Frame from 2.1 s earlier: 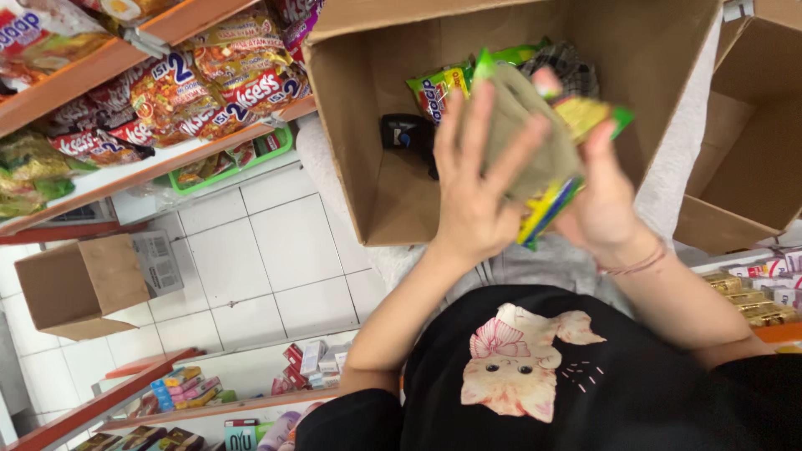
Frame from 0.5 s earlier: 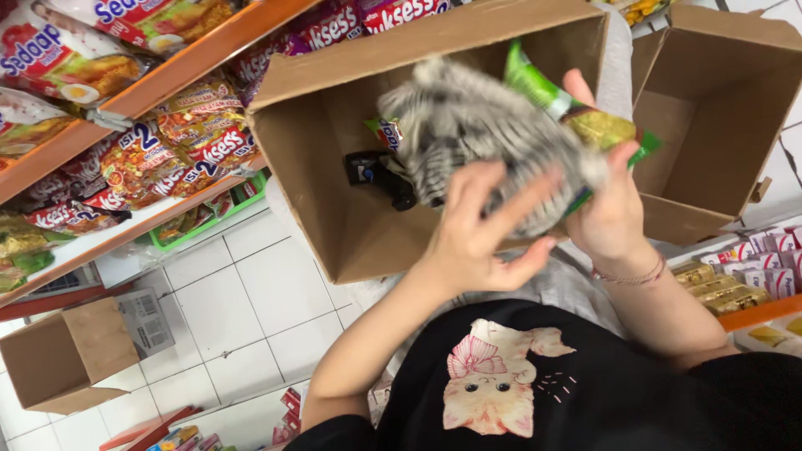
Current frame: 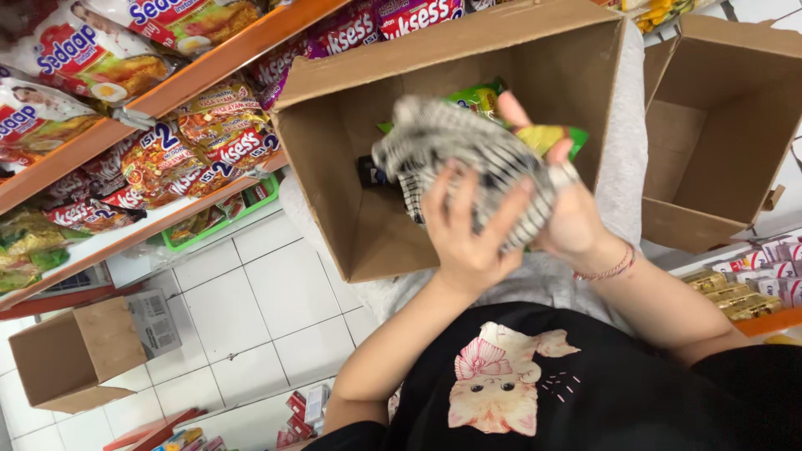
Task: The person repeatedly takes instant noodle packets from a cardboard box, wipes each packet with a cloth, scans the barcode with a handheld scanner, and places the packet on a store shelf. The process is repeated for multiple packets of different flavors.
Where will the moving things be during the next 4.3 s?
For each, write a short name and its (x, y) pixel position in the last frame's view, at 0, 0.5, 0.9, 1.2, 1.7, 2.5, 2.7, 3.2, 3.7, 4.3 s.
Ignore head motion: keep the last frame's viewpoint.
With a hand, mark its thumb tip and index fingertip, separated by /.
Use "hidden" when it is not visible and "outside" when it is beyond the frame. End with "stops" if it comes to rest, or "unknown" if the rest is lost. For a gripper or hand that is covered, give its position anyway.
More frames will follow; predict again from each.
green Mie Sedaap noodle packet: (533, 148) (531, 112) (524, 158) (528, 148) (520, 129) (558, 95) (581, 130) (542, 145) (519, 167) (567, 117)
checkered cloth: (466, 169) (459, 180) (432, 136) (469, 222) (472, 181) (535, 173) (498, 110) hidden hidden (472, 148)
left hand: (523, 230)/(523, 190) (503, 233)/(521, 203) (410, 151)/(421, 126) (466, 247)/(471, 158) (526, 230)/(470, 157) (548, 203)/(611, 192) (507, 134)/(501, 103) (449, 107)/(526, 120) (442, 171)/(466, 145) (440, 189)/(424, 181)
right hand: (558, 139)/(504, 102) (617, 89)/(548, 43) (635, 92)/(570, 38) (600, 70)/(561, 71) (579, 160)/(538, 91) (606, 151)/(547, 132) (624, 159)/(563, 128) (539, 217)/(560, 113) (576, 173)/(626, 59) (623, 134)/(638, 98)

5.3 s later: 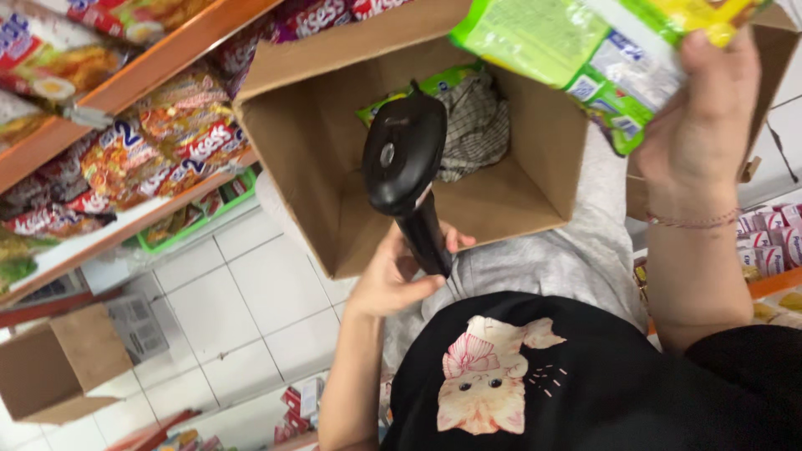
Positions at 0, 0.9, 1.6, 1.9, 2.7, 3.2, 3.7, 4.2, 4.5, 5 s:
green Mie Sedaap noodle packet: (608, 44) (564, 44) (432, 74) (372, 99) outside hidden hidden hidden hidden hidden
black handheld barcode scanner: (407, 169) (560, 232) (305, 145) (152, 73) outside outside outside hidden hidden hidden
left hand: (442, 284)/(438, 203) (518, 283)/(516, 213) (424, 193)/(383, 100) (301, 200)/(340, 94) (148, 192)/(67, 30) outside outside unknown
right hand: (692, 44)/(692, 4) (652, 43)/(645, 9) (504, 181)/(530, 81) (453, 107)/outside outside unknown

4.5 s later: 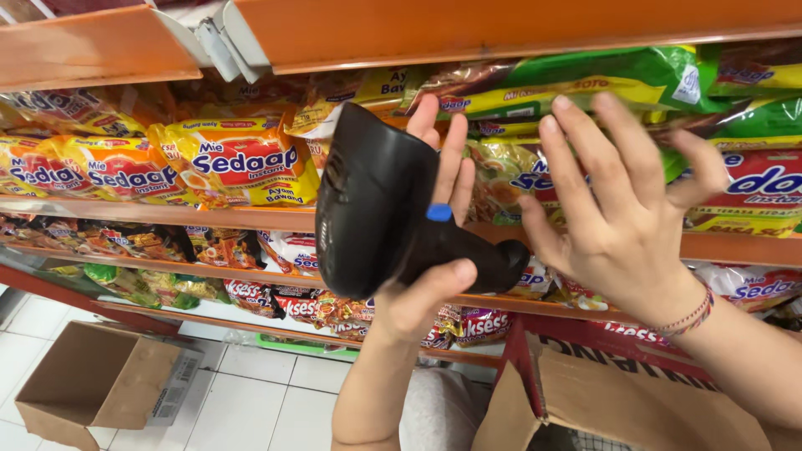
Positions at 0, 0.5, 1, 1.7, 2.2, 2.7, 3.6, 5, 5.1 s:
green Mie Sedaap noodle packet: (566, 405) (566, 405) (566, 405) (566, 405) (566, 405) (576, 412) outside outside outside
black handheld barcode scanner: (388, 213) (382, 194) (496, 330) outside (539, 438) (544, 433) (561, 446) outside outside
left hand: (473, 268)/(411, 130) (466, 252)/(422, 121) (533, 406)/(526, 364) outside outside outside/(549, 445) outside outside outside
right hand: (535, 196)/(550, 127) (543, 211)/(570, 127) (601, 344)/(603, 296) outside (572, 406)/(570, 374) (565, 414)/(575, 387) outside outside outside

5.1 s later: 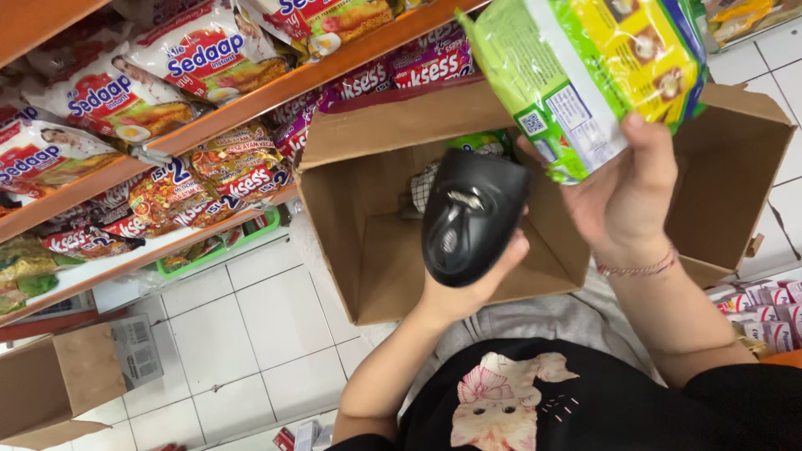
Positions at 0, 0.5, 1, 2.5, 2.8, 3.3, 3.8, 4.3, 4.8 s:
green Mie Sedaap noodle packet: (589, 75) (603, 63) (593, 66) (507, 101) (456, 89) outside outside hidden hidden
black handheld barcode scanner: (472, 215) (442, 175) (456, 172) (390, 186) (367, 201) (574, 216) (486, 116) outside outside
left hand: (528, 247)/(518, 219) (512, 186)/(493, 159) (515, 198)/(506, 169) (453, 218)/(406, 130) (448, 214)/(393, 138) (554, 232)/(584, 146) (497, 163)/(502, 20) outside outside
right hand: (632, 117)/(587, 67) (595, 153)/(563, 102) (602, 150)/(574, 112) (604, 145)/(605, 138) (682, 71)/(702, 94) (660, 76)/(556, 7) outside unknown

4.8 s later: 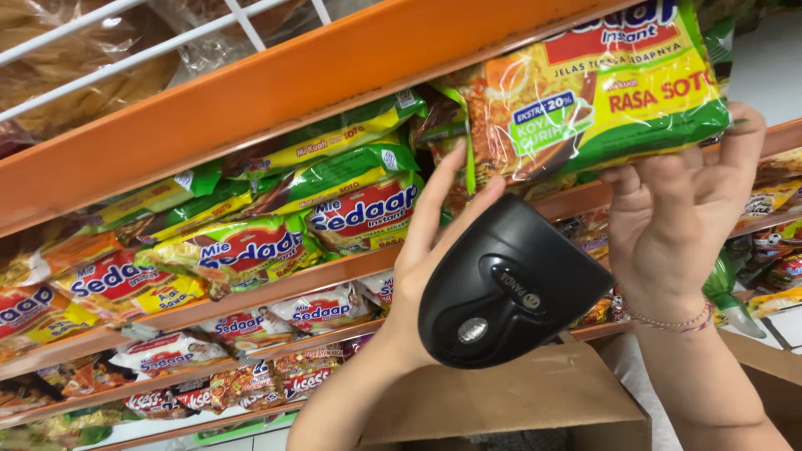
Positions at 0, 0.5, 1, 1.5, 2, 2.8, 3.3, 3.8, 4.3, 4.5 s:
green Mie Sedaap noodle packet: (589, 94) (575, 74) (562, 75) (552, 72) (533, 102) hidden hidden hidden hidden hidden
green Mie Sedaap noodle packet: hidden hidden hidden hidden hidden (520, 393) (520, 393) (525, 387) (510, 403) (527, 421)
black handheld barcode scanner: (511, 283) (525, 221) (533, 255) (529, 226) (476, 433) outside outside outside outside outside
left hand: (516, 275)/(498, 192) (517, 236)/(495, 174) (522, 249)/(514, 199) (513, 236)/(504, 183) (478, 389)/(466, 343) outside outside/(447, 449) (467, 447)/(449, 428) (453, 426)/(437, 373) (441, 419)/(440, 369)
right hand: (662, 159)/(706, 134) (612, 103)/(622, 101) (559, 121)/(568, 92) (529, 139)/(554, 94) (576, 249)/(589, 215) outside (485, 424)/(505, 415) (525, 384)/(569, 365) (513, 405)/(533, 387) (527, 419)/(536, 388)

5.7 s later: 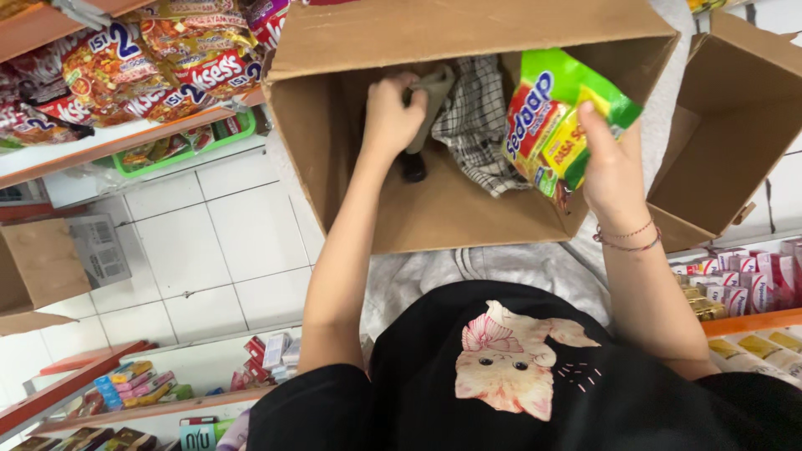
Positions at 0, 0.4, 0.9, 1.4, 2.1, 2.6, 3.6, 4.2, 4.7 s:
green Mie Sedaap noodle packet: (564, 123) (520, 120) (512, 146) (526, 167) (563, 108) (557, 125) (558, 147) (658, 129) (671, 119)
olive green cloth: (430, 103) (547, 191) (506, 155) (454, 134) (440, 180) (488, 207) (503, 174) (399, 136) (399, 136)
left hand: (421, 91)/(422, 79) (539, 232)/(545, 159) (498, 176)/(511, 125) (444, 174)/(452, 110) (425, 185)/(419, 141) (496, 235)/(510, 202) (492, 205)/(516, 176) (471, 163)/(462, 107) (477, 144)/(471, 89)
right hand: (586, 103)/(579, 81) (570, 121)/(525, 105) (566, 137)/(503, 98) (588, 129)/(506, 84) (706, 66)/outside (634, 110)/(564, 65) (637, 114)/(566, 74) (768, 129)/(713, 66) (769, 114)/(700, 59)

